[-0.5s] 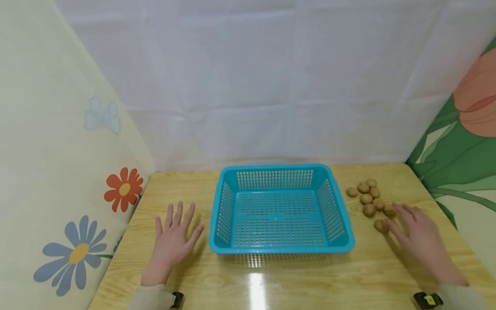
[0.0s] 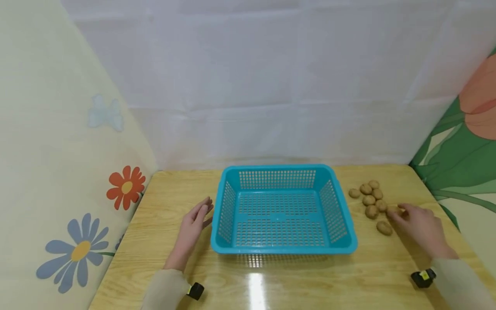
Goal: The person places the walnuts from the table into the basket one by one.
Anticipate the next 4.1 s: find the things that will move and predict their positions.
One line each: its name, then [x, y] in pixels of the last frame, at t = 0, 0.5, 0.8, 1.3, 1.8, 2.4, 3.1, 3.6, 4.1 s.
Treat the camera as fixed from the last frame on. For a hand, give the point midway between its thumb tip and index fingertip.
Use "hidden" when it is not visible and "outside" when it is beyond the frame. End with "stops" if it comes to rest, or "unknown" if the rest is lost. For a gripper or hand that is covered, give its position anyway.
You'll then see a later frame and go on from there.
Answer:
brown walnut: [392, 211] [393, 210] [388, 202] [349, 186] [284, 181] [247, 197] [240, 197] stops
left hand: [199, 201] [209, 199] stops
right hand: [385, 209] [386, 207] [379, 201] [339, 185] [276, 181] [236, 196] [244, 187] [275, 179] [334, 192]

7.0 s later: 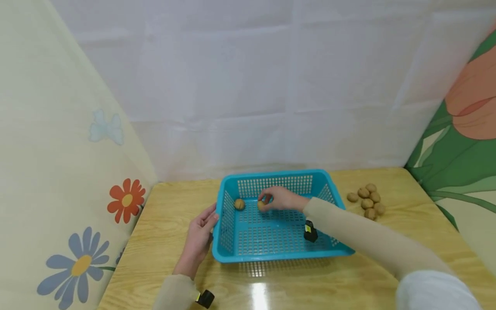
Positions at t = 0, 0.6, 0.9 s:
right hand: [251, 206] [255, 203] [267, 194]

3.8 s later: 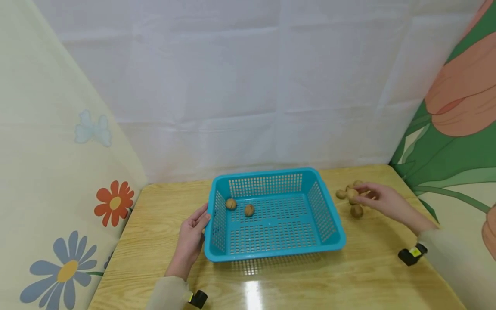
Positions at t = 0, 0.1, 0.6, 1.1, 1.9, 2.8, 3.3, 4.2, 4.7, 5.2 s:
brown walnut: [353, 195] [348, 193] [314, 187] [278, 192] [264, 207] stops
right hand: [345, 193] [340, 192] [305, 188] [268, 192] [254, 205] [304, 186] [340, 188] [353, 192] [357, 194] [347, 191]

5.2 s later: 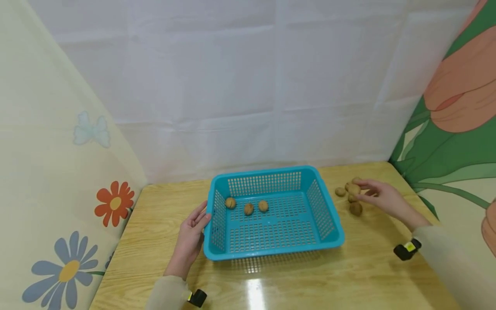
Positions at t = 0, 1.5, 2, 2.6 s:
brown walnut: [353, 189] [273, 191] [269, 204] [270, 205]
right hand: [346, 188] [264, 193] [261, 204] [271, 191]

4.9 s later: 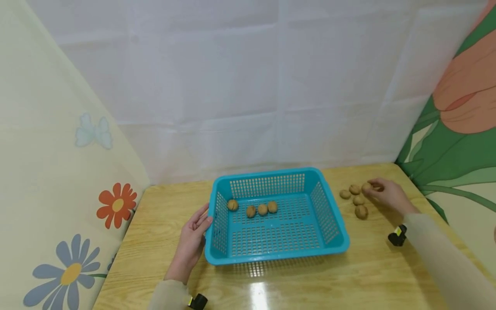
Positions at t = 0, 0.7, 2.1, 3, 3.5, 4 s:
brown walnut: [367, 188] [355, 189] [263, 208] [255, 217] stops
right hand: [358, 185] [346, 187] [254, 207] [249, 207] [276, 191] [331, 188]

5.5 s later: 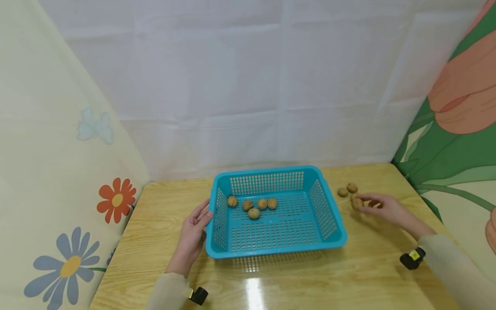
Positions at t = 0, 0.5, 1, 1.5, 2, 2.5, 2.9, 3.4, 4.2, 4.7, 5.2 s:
brown walnut: [357, 202] [340, 190] [312, 184] [287, 189] [277, 201] stops
right hand: [349, 203] [332, 189] [304, 185] [275, 190] [268, 202] [271, 194] [300, 182] [341, 183] [343, 184] [342, 185] [335, 187]

